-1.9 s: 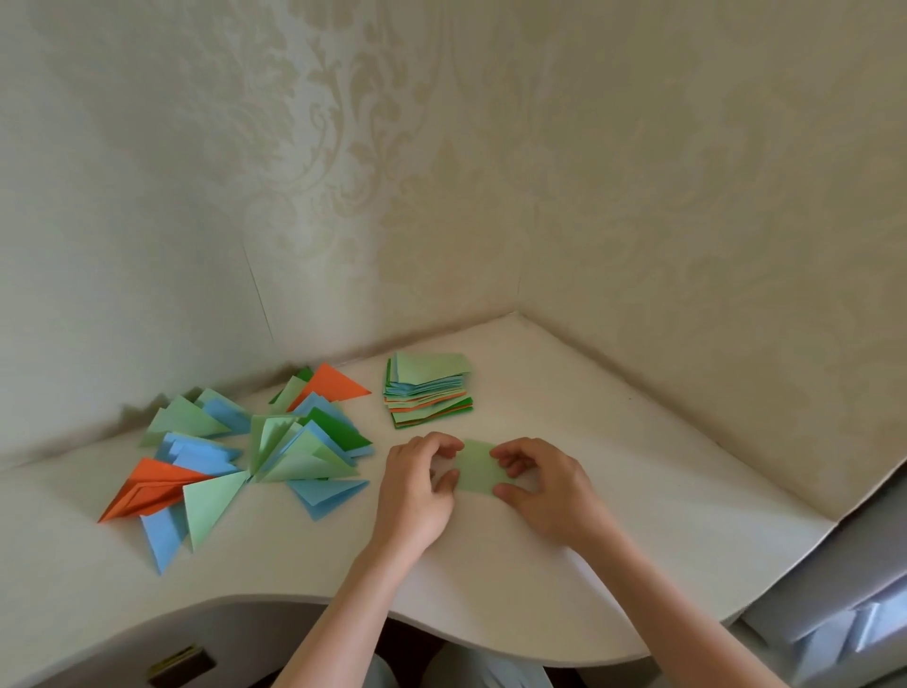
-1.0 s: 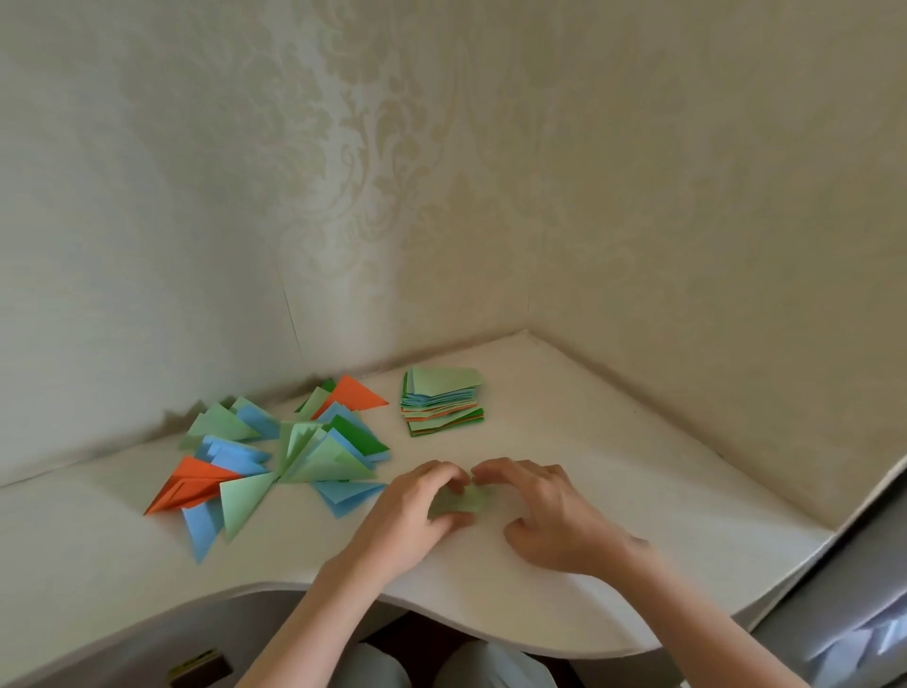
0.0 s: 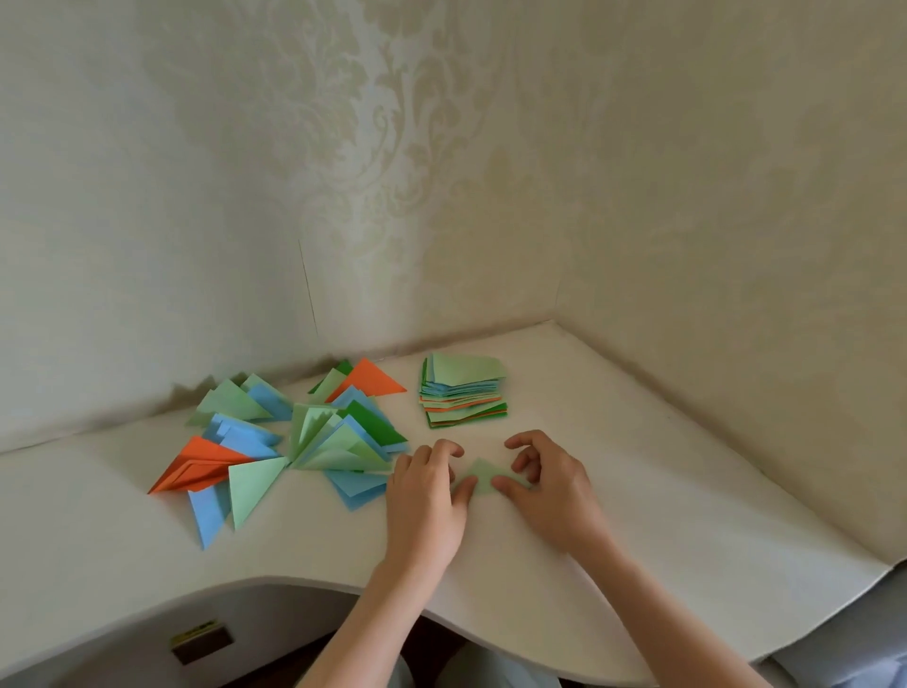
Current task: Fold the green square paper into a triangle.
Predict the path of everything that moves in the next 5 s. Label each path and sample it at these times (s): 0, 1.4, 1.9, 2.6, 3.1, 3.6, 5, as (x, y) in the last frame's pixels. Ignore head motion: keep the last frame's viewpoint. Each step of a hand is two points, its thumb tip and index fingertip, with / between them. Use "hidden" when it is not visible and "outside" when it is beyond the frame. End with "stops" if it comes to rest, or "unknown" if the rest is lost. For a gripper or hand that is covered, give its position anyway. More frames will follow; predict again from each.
light green paper square: (483, 478) (443, 450) (354, 461) (348, 471) (344, 478) stops
light green paper square: (466, 369) (466, 369) (466, 369) (447, 371) (456, 375) (524, 456) (563, 483)
left hand: (473, 469)/(463, 449) (428, 449)/(427, 439) (336, 470)/(345, 463) (412, 398)/(428, 381) (426, 411)/(440, 386) (493, 487)/(505, 448) (546, 505)/(549, 477)
right hand: (494, 480)/(506, 451) (542, 462)/(534, 452) (510, 439)/(493, 426) (437, 387)/(449, 352) (448, 388)/(451, 384) (508, 500)/(527, 491) (545, 517)/(550, 506)

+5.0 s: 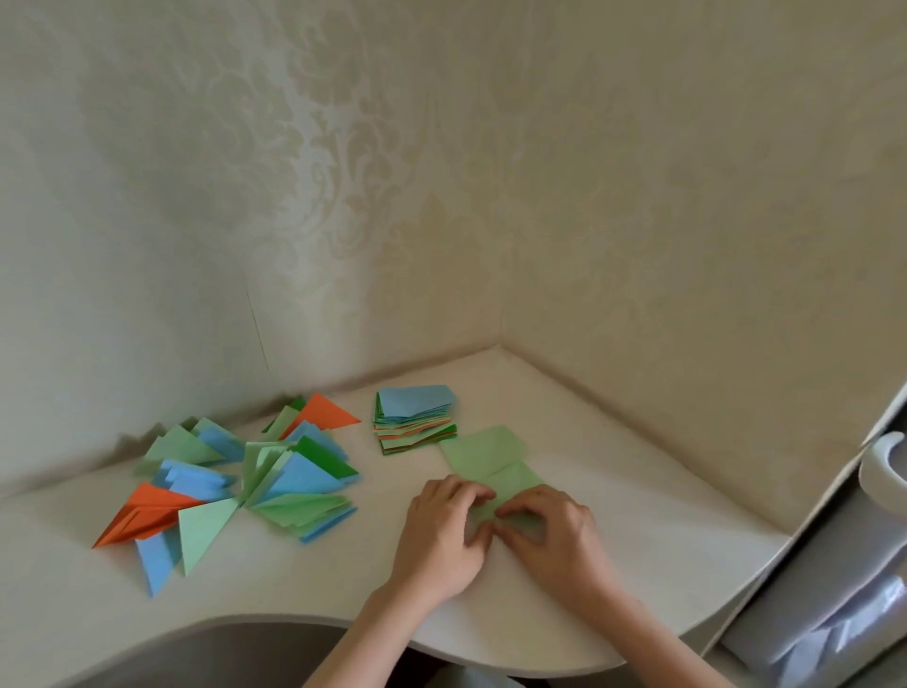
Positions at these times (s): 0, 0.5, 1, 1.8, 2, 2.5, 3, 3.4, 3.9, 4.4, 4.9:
light green paper square: (509, 494) (500, 499) (504, 497) (491, 501) (492, 506) (492, 508) (467, 525) (434, 514) (437, 508) (433, 516) (440, 513)
left hand: (493, 516)/(495, 489) (463, 517)/(489, 489) (470, 516)/(485, 507) (490, 521)/(483, 501) (487, 521)/(484, 496) (460, 514)/(484, 499) (462, 540)/(464, 500) (407, 525)/(420, 502) (428, 512)/(419, 493) (388, 513)/(404, 496) (431, 503)/(426, 476)
right hand: (493, 527)/(496, 516) (501, 524)/(494, 507) (508, 518)/(508, 518) (500, 531)/(513, 533) (499, 532)/(506, 509) (507, 534)/(507, 503) (511, 547)/(473, 492) (451, 519)/(450, 504) (433, 517)/(448, 490) (470, 526)/(463, 499) (468, 526)/(465, 500)

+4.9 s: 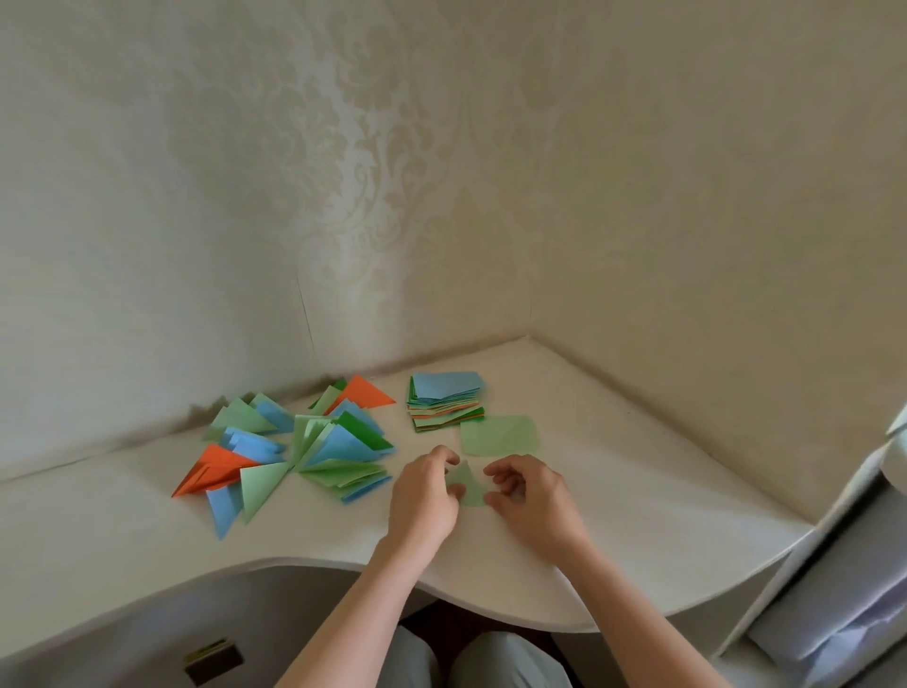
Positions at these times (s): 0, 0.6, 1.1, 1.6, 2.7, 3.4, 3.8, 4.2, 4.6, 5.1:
light green paper square: (466, 487) (322, 426) (343, 440) (324, 458) stops
light green paper square: (499, 436) (492, 436) (477, 447) (486, 454) (485, 464) (487, 478) (483, 475) (483, 477) (490, 475) (479, 490)
left hand: (457, 475)/(454, 452) (299, 422)/(296, 419) (353, 434)/(351, 405) (468, 480)/(473, 465) (444, 481)/(461, 461) (469, 482)/(473, 475) (483, 481)/(475, 457) (454, 480)/(467, 459) (458, 492)/(477, 472) (485, 508)/(473, 475)
right hand: (491, 497)/(489, 474) (468, 450)/(493, 417) (475, 474)/(486, 473) (483, 482)/(483, 485) (490, 482)/(488, 483) (496, 494)/(502, 502) (489, 490)/(501, 494) (496, 499)/(491, 475) (498, 499)/(499, 474) (539, 513)/(506, 459)

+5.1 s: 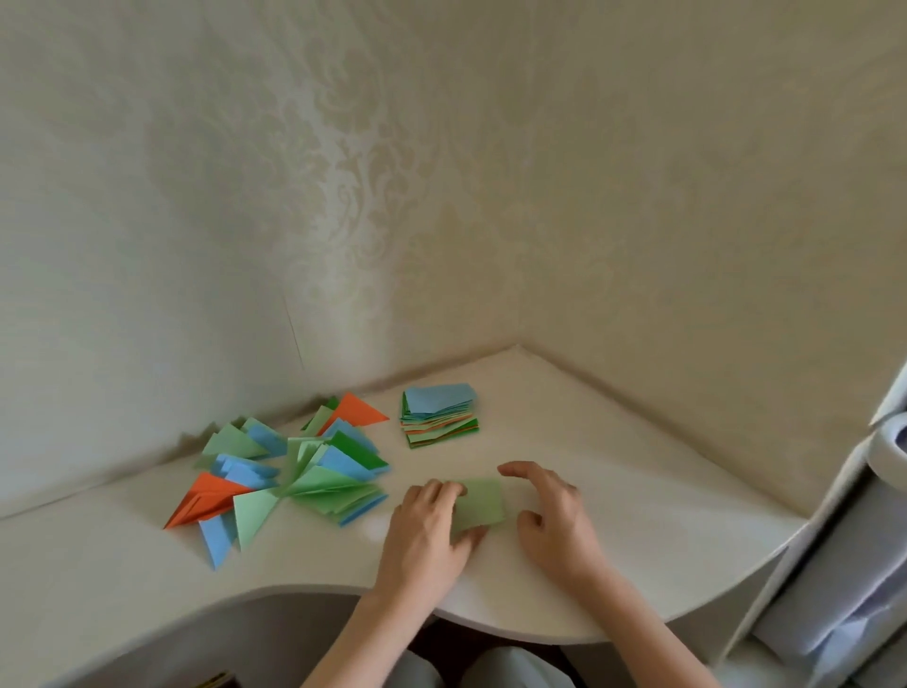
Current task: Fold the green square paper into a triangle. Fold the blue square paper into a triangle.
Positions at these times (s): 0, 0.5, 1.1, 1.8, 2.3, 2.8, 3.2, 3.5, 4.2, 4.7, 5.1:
light green paper square: (476, 504) (451, 500) (448, 500) (451, 498) (446, 484) (417, 416) (471, 409) (448, 396) (411, 405) stops
blue paper square: (441, 397) (441, 397) (441, 397) (441, 397) (441, 397) (441, 397) (481, 387) (492, 394) (491, 390) (505, 464) (501, 468)
stack of colored paper squares: (439, 420) (439, 420) (439, 420) (439, 420) (439, 420) (438, 417) (483, 413) (492, 416) stops
left hand: (483, 521)/(470, 488) (424, 515)/(425, 505) (430, 496)/(425, 482) (438, 487)/(429, 467) (421, 469)/(424, 448) (392, 399)/(395, 411) (448, 398)/(451, 409) (425, 387)/(429, 398) (439, 429)/(450, 406) (479, 495)/(486, 467) (485, 482)/(490, 458)
right hand: (537, 523)/(502, 471) (473, 510)/(472, 492) (457, 498)/(462, 474) (479, 501)/(471, 486) (476, 490)/(471, 474) (436, 435)/(441, 388) (478, 433)/(480, 401) (489, 419)/(497, 387) (486, 414)/(484, 412) (490, 490)/(483, 490) (489, 485)/(492, 464)

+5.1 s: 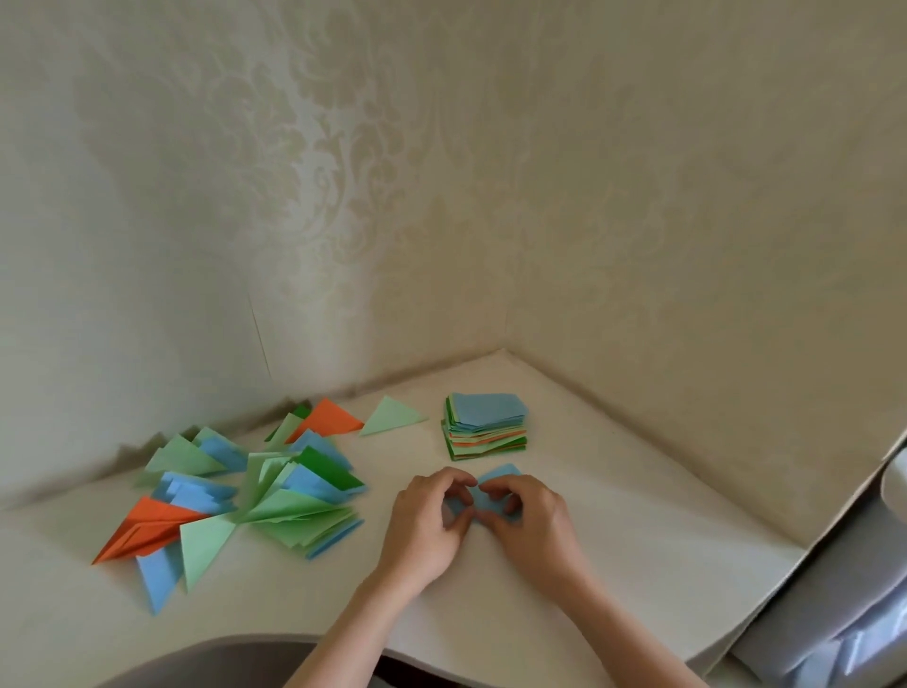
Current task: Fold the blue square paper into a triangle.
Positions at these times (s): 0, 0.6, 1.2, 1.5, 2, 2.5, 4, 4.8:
blue paper square: (490, 491) (480, 495) (484, 494) (477, 491) (482, 498) (489, 502) (441, 513) (444, 510)
left hand: (472, 507)/(479, 481) (433, 520)/(470, 489) (467, 509)/(475, 506) (469, 500)/(470, 478) (458, 499)/(466, 467) (497, 526)/(491, 484) (417, 515)/(425, 497) (438, 507)/(430, 478)
right hand: (477, 510)/(481, 487) (485, 514)/(488, 513) (486, 528)/(494, 520) (482, 506)/(492, 513) (496, 519)/(491, 486) (521, 509)/(498, 485) (453, 511)/(464, 498) (466, 511)/(468, 498)

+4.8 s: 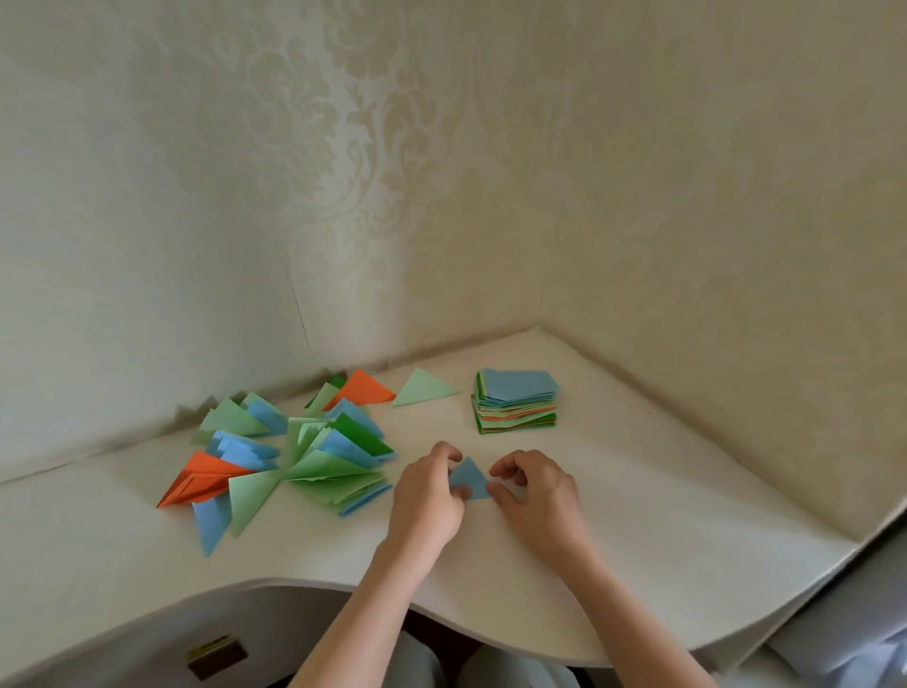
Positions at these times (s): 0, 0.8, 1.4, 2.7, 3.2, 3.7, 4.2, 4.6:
blue paper square: (469, 479) (423, 395) (413, 395) stops
blue paper square: (519, 384) (520, 386) (520, 418) (512, 459) (510, 462) (520, 469) (516, 475) (516, 480)
left hand: (464, 477)/(457, 449) (403, 386)/(412, 359) (466, 467)/(473, 432) (495, 480)/(496, 457) (460, 488)/(490, 453) (486, 481)/(493, 479) (501, 480)/(497, 463) (491, 477)/(492, 453)
right hand: (491, 482)/(494, 470) (498, 402)/(505, 389) (511, 435)/(511, 438) (500, 485)/(497, 467) (500, 483)/(505, 482) (524, 500)/(530, 492) (513, 495)/(528, 501) (522, 506)/(518, 476)

